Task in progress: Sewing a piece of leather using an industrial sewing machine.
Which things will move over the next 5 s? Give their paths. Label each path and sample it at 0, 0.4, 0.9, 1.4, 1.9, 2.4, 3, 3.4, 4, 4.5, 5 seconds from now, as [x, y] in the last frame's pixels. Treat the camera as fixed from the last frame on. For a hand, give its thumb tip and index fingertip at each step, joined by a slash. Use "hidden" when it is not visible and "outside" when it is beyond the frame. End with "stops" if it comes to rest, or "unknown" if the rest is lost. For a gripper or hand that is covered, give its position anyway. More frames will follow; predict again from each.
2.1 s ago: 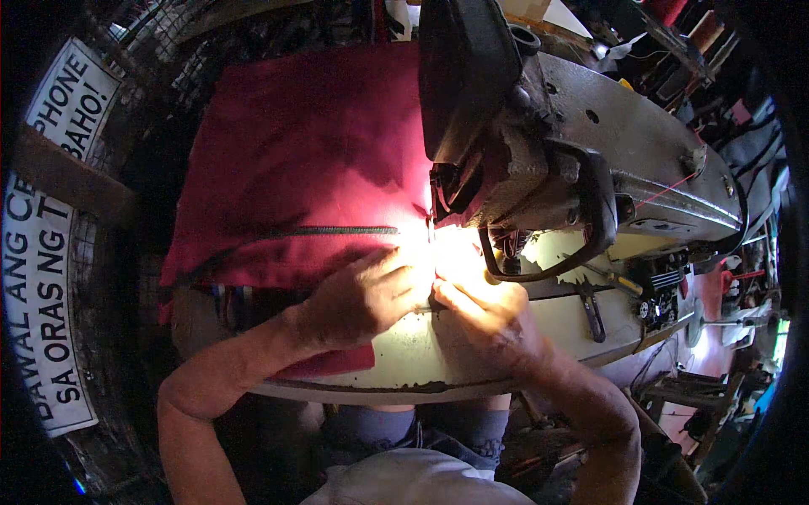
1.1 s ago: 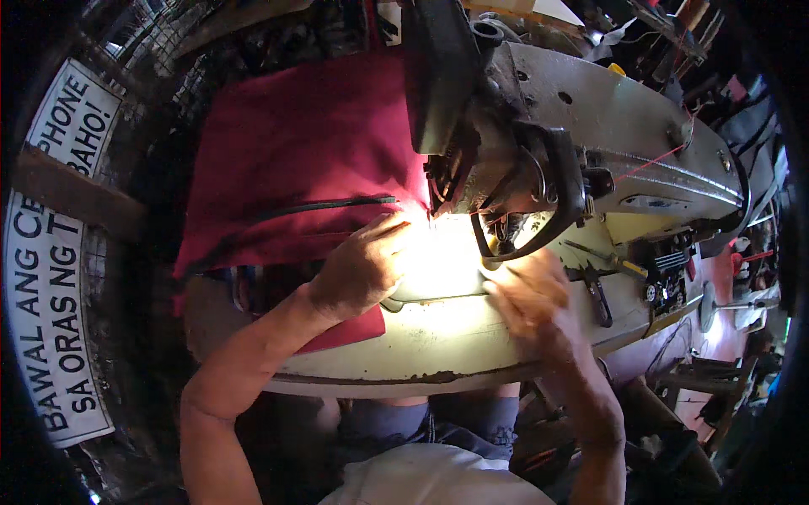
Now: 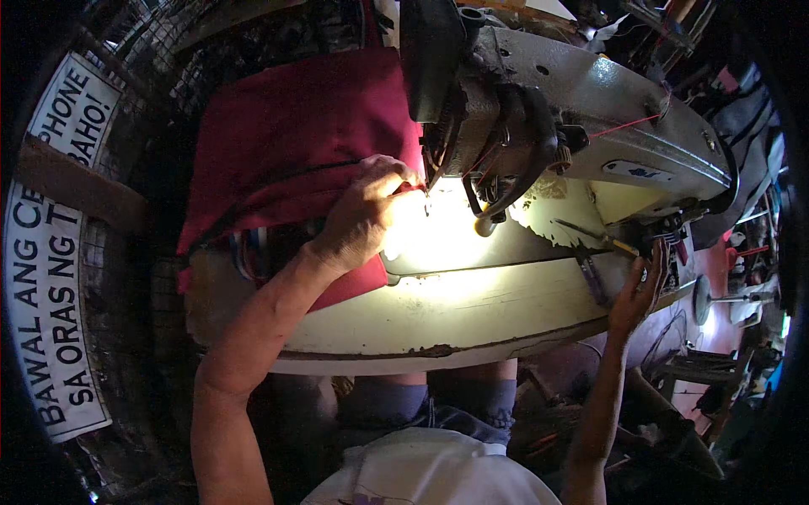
red fabric bag panel with zipper: [303, 145] [303, 148] [308, 146] [303, 150] [297, 150] [297, 149] [282, 172] [242, 242] [212, 227] stops
dark thread snips: [590, 275] [590, 275] [590, 275] [590, 275] [590, 275] [590, 275] [590, 275] [590, 275] [508, 267] [404, 255] [420, 267]
left hand: [414, 215]/[424, 198] [411, 211]/[421, 196] [411, 211]/[420, 197] [420, 222]/[424, 207] [413, 230]/[424, 217] [404, 214]/[413, 185] [407, 236]/[417, 172] [372, 286]/[363, 230] [394, 261]/[377, 251] [406, 222]/[398, 224] [411, 216]/[402, 212]
right hand: [642, 260]/[659, 240] [643, 260]/[661, 240] [640, 260]/[650, 242] [640, 259]/[647, 244] [672, 256]/[689, 242] [730, 160]/[736, 142] [729, 182]/[735, 164] [705, 214]/[713, 201] [574, 280]/[579, 253] [430, 281]/[419, 248] [433, 281]/[437, 269]

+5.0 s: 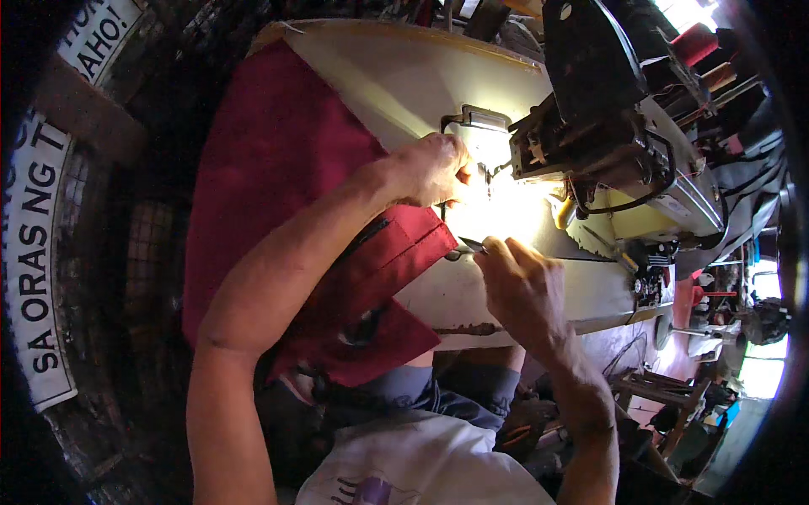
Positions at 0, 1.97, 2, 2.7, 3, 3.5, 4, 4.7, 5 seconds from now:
dark thread snips: [474, 247] [414, 179] [413, 181] [498, 253] [429, 189] [502, 244] [590, 265] [589, 272] [593, 274]
left hand: [464, 198]/[453, 192] [470, 138]/[462, 140] [470, 138]/[462, 141] [419, 190]/[394, 168] [420, 175]/[402, 164] [423, 123]/[430, 99] [459, 217]/[476, 180] [460, 244]/[458, 180] [443, 151]/[452, 115]
right hand: [483, 262]/[490, 251] [432, 192]/[433, 175] [433, 191]/[434, 174] [489, 263]/[504, 236] [451, 220]/[452, 192] [496, 257]/[509, 237] [585, 273]/[597, 257] [583, 273]/[596, 257] [571, 271]/[585, 254]

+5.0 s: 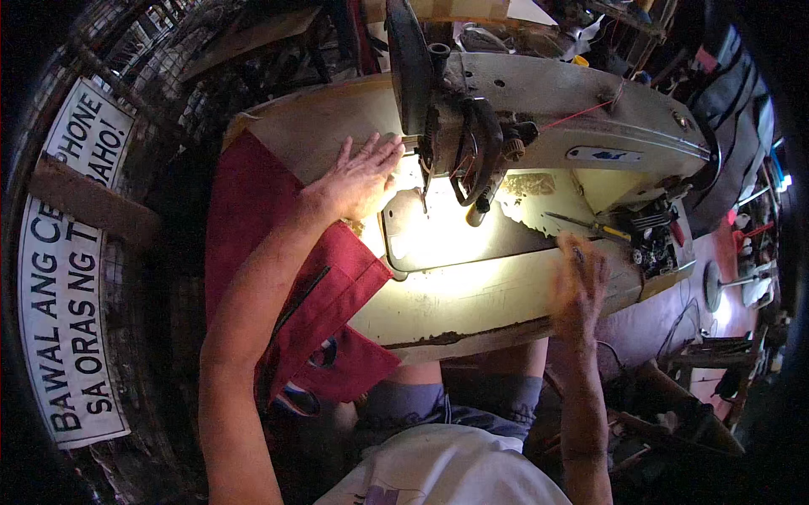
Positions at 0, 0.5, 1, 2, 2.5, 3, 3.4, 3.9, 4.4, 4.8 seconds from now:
red fabric bag panel with zipper: [255, 221] [255, 221] [255, 221] [255, 221] [255, 221] [255, 221] [255, 221] [294, 285] [299, 308] [291, 312]
right hand: [548, 262]/[558, 240] [438, 383]/[437, 342] [677, 250]/[682, 226] [716, 146]/[718, 136] [746, 313]/[759, 294] outside outside [378, 261]/[374, 227] [366, 326]/[357, 279] [357, 335]/[350, 301]

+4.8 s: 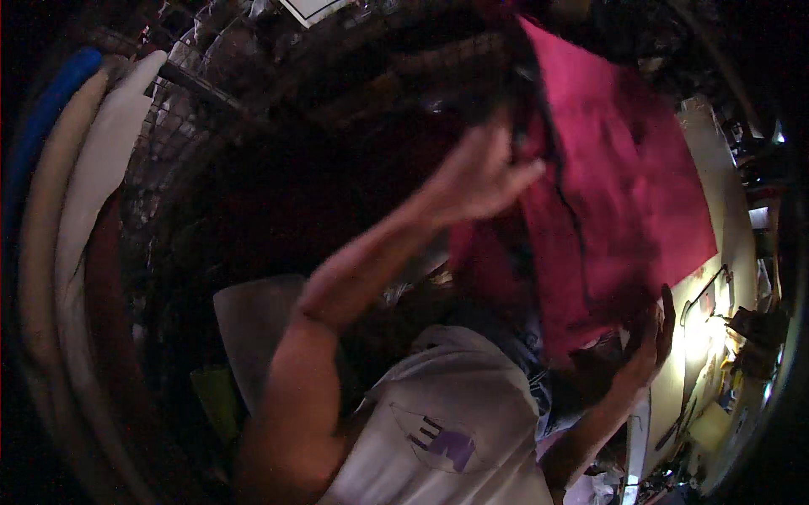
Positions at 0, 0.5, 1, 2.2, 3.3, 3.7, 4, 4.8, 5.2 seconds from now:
red fabric bag panel with zipper: [607, 208] [470, 123] [492, 107] [656, 169] [654, 180] [655, 178] [649, 175] [658, 184] [658, 184]
dark thread snips: hidden hidden hidden [680, 383] [678, 330] [686, 329] [692, 328] [681, 345] [676, 354]
left hand: [540, 170]/[521, 114] [351, 124]/[348, 89] [368, 74]/[370, 46] [659, 295]/[679, 290] [674, 286]/[684, 298] [674, 303]/[680, 298] [674, 296]/[678, 296] [670, 314]/[678, 312] [679, 309]/[682, 307]
right hand: [652, 305]/[661, 283] [565, 253]/[572, 235] [566, 262]/[584, 236] [672, 382]/[682, 373] [672, 323]/[669, 323] [662, 326]/[654, 328] [684, 320]/[697, 313] [664, 334]/[684, 324] [667, 337]/[685, 334]

